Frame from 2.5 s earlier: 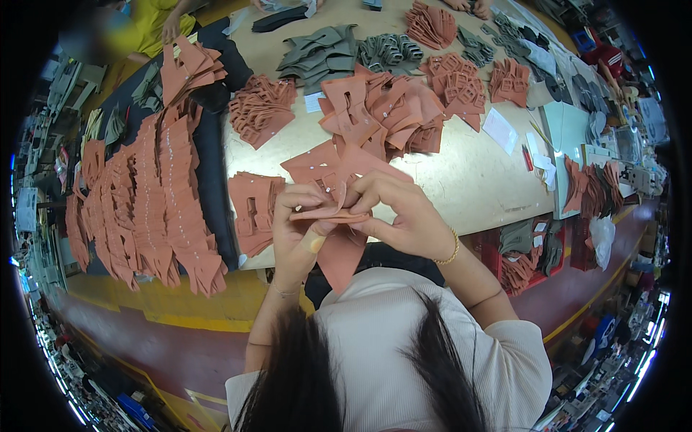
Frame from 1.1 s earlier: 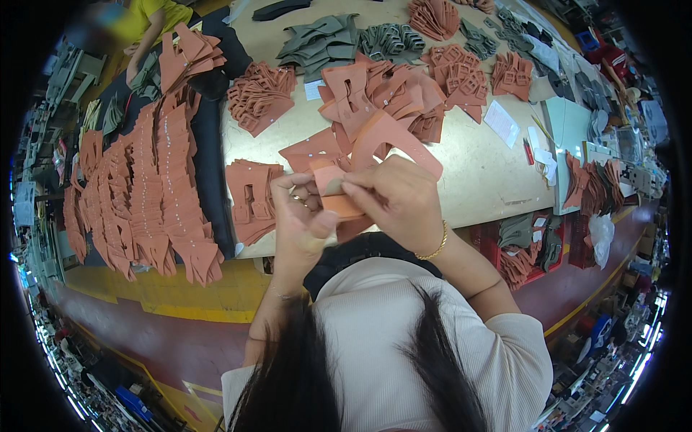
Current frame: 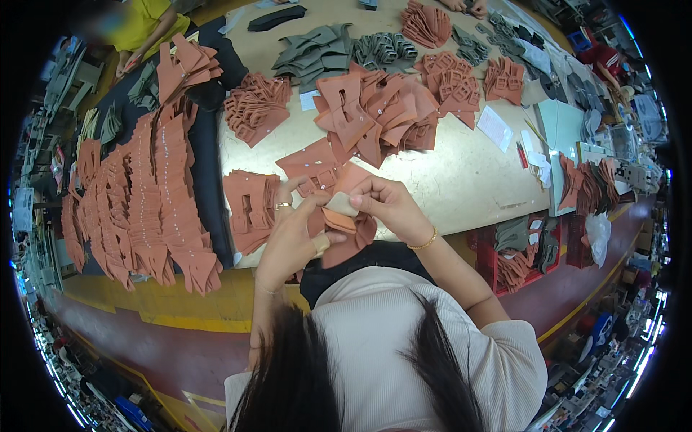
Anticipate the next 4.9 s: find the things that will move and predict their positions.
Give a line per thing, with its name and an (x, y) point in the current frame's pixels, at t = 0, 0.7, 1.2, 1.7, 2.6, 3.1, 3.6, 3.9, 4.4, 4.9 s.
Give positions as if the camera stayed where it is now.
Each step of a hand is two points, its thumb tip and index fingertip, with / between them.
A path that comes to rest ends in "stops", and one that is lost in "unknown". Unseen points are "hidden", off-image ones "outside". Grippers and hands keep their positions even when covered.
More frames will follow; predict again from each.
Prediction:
salmon shoe upper pieces with slot: (346, 211) (336, 220) (320, 209) (341, 204) (441, 205) (435, 199) stops
left hand: (341, 235)/(325, 194) (334, 212)/(333, 200) (317, 203)/(307, 198) (342, 200)/(335, 183) (404, 217)/(400, 210) (393, 219)/(393, 218) (386, 225)/(387, 227) (350, 221)/(353, 223) (302, 209)/(297, 204) (309, 204)/(310, 203)
right hand: (353, 198)/(351, 199) (347, 200)/(340, 189) (360, 228)/(358, 209) (372, 204)/(373, 190) (483, 174)/(464, 171) (473, 194)/(470, 192) (451, 187)/(449, 186) (451, 164)/(448, 163) (377, 123)/(371, 118) (344, 128)/(333, 125)

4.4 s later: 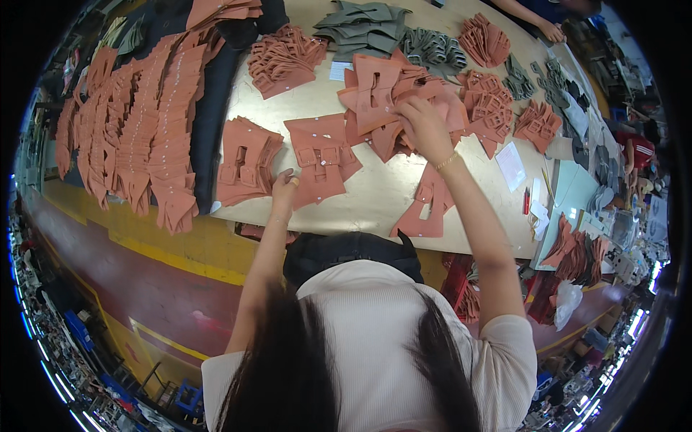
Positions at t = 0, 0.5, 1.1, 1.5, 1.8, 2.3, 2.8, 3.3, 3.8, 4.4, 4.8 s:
salmon shoe upper pieces with slot: (426, 205) (426, 205) (426, 205) (426, 205) (426, 205) (408, 212) (417, 214) (346, 164) (293, 99) (302, 119) (302, 119)
salmon buckled shoe upper: (323, 149) (323, 149) (328, 145) (447, 199) (435, 204) (416, 200) (419, 208) (345, 160) (291, 96) (300, 115) (300, 115)
salmon buckled shoe upper: (320, 165) (316, 169) (278, 180) (315, 184) (320, 196) (310, 205) (320, 201) (303, 212) (313, 210) (317, 189) (366, 182)
left hand: (296, 176)/(292, 169) (304, 174)/(305, 173) (280, 198)/(275, 184) (304, 189)/(305, 184) (311, 201)/(310, 198) (302, 210)/(302, 202) (317, 202)/(312, 205) (303, 220)/(299, 215) (306, 227)/(304, 216) (309, 207)/(309, 201) (349, 182)/(358, 172)
right hand: (402, 119)/(397, 112) (366, 111)/(356, 104) (351, 138)/(346, 132) (474, 207)/(468, 194) (457, 200)/(456, 193) (425, 196)/(435, 185) (424, 214)/(425, 194) (362, 169)/(353, 152) (316, 116)/(297, 107) (359, 191)/(355, 178) (423, 178)/(388, 173)

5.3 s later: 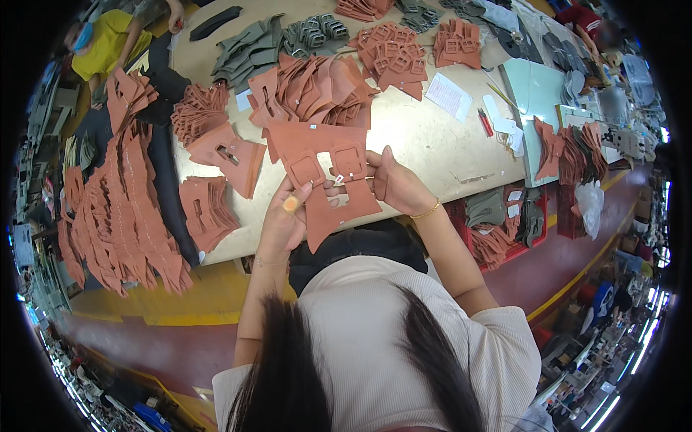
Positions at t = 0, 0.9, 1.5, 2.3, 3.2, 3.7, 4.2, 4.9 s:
salmon buckled shoe upper: (327, 175) (295, 193) (287, 184) stops
salmon buckled shoe upper: hidden hidden (313, 85) (238, 121) (221, 141) (280, 183) (292, 186) (307, 183)
salmon buckled shoe upper: (267, 97) (267, 97) (267, 97) (267, 97) (267, 97) (267, 97) (267, 97) (275, 123)
left hand: (306, 184)/(313, 167) (270, 201)/(280, 186) (282, 205)/(291, 204) (286, 200)/(295, 200) (169, 184)/(216, 124) (218, 177)/(242, 160) (270, 201)/(291, 195) (303, 192)/(297, 192)
right hand: (386, 145)/(345, 155) (328, 191)/(318, 180) (305, 114)/(297, 107) (252, 94)/(253, 89) (277, 186)/(272, 185) (298, 133)/(281, 129) (279, 160)/(279, 156) (310, 125)/(296, 123)

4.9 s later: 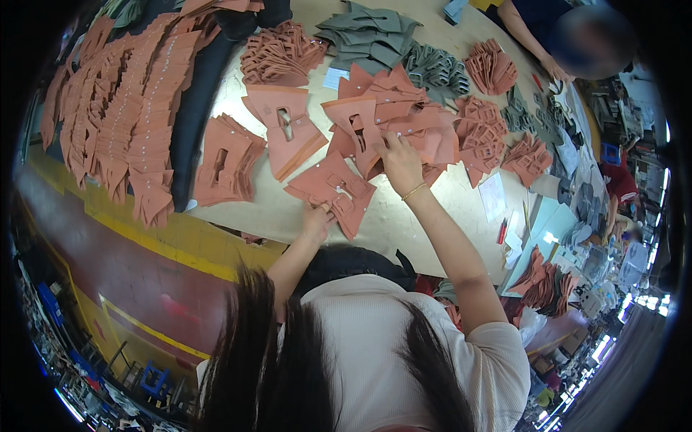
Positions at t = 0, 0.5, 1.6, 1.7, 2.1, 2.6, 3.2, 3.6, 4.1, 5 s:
salmon buckled shoe upper: (358, 130) (416, 203) (439, 231) stops
salmon buckled shoe upper: hidden hidden hidden hidden hidden hidden hidden (421, 186) (403, 209) (335, 202)
left hand: (328, 200)/(320, 194) (325, 169)/(321, 163) (407, 163)/(375, 136) (414, 178)/(382, 151) (363, 160)/(364, 162) (410, 181)/(406, 181) (398, 178)/(401, 179) (397, 181)/(409, 185) (402, 207)/(407, 188) (322, 190)/(329, 186)
right hand: (387, 156)/(377, 144) (453, 197)/(449, 190) (445, 131)/(443, 125) (447, 131)/(445, 125) (433, 170)/(443, 165) (452, 180)/(457, 176) (458, 174)/(464, 168) (449, 187)/(451, 185) (442, 221)/(440, 219) (427, 247)/(435, 248)

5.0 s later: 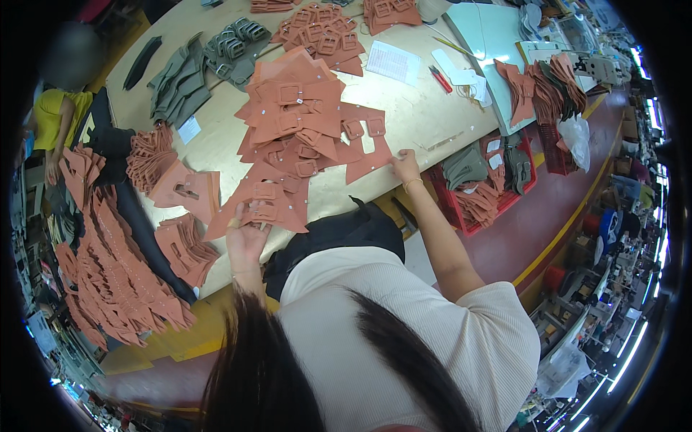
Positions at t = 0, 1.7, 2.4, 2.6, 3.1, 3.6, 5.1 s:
salmon buckled shoe upper: (276, 184) (401, 134) (403, 101) (406, 106) (411, 110) stops
salmon buckled shoe upper: (364, 138) (364, 138) (398, 109) (401, 113) (408, 117) stops
salmon buckled shoe upper: (257, 205) (226, 242) (239, 269) (238, 267) (226, 255) (218, 259) (251, 197)
left hand: (236, 209)/(244, 199) (209, 240)/(216, 228) (225, 268)/(228, 257) (226, 263)/(230, 254) (224, 258)/(222, 244) (212, 259)/(210, 247) (272, 215)/(227, 190)
right hand: (391, 159)/(402, 151) (393, 136)/(391, 122) (407, 124)/(409, 108) (393, 121)/(395, 109) (332, 183)/(318, 171) (323, 191)/(317, 183) (257, 202)/(245, 185)

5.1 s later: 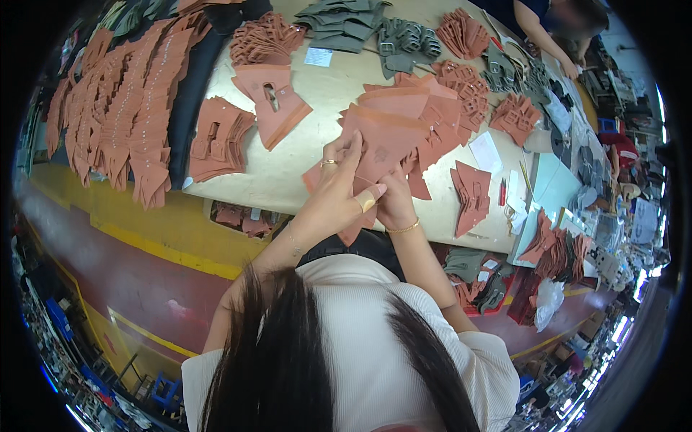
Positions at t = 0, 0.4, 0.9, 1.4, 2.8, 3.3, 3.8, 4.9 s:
salmon buckled shoe upper: (365, 173) (366, 171) (324, 175) (351, 190) (323, 170) (343, 173) stops
salmon buckled shoe upper: (368, 157) (363, 165) (310, 146) (330, 155) (290, 168) (282, 176) (294, 176) (295, 163)
salmon buckled shoe upper: (432, 117) (432, 117) (432, 117) (432, 117) (432, 117) (432, 117) (426, 123) (367, 177)
left hand: (376, 184)/(354, 133) (374, 184)/(358, 143) (301, 165)/(321, 158) (297, 156)/(335, 157) (277, 162)/(286, 161) (280, 193)/(273, 211) (316, 182)/(309, 198) (326, 166)/(345, 163)
right hand: (369, 165)/(365, 143) (366, 172)/(364, 152) (369, 201)/(372, 183) (372, 165)/(385, 138) (388, 205)/(389, 201) (433, 162)/(435, 157) (444, 139)/(448, 129) (378, 175)/(379, 168)

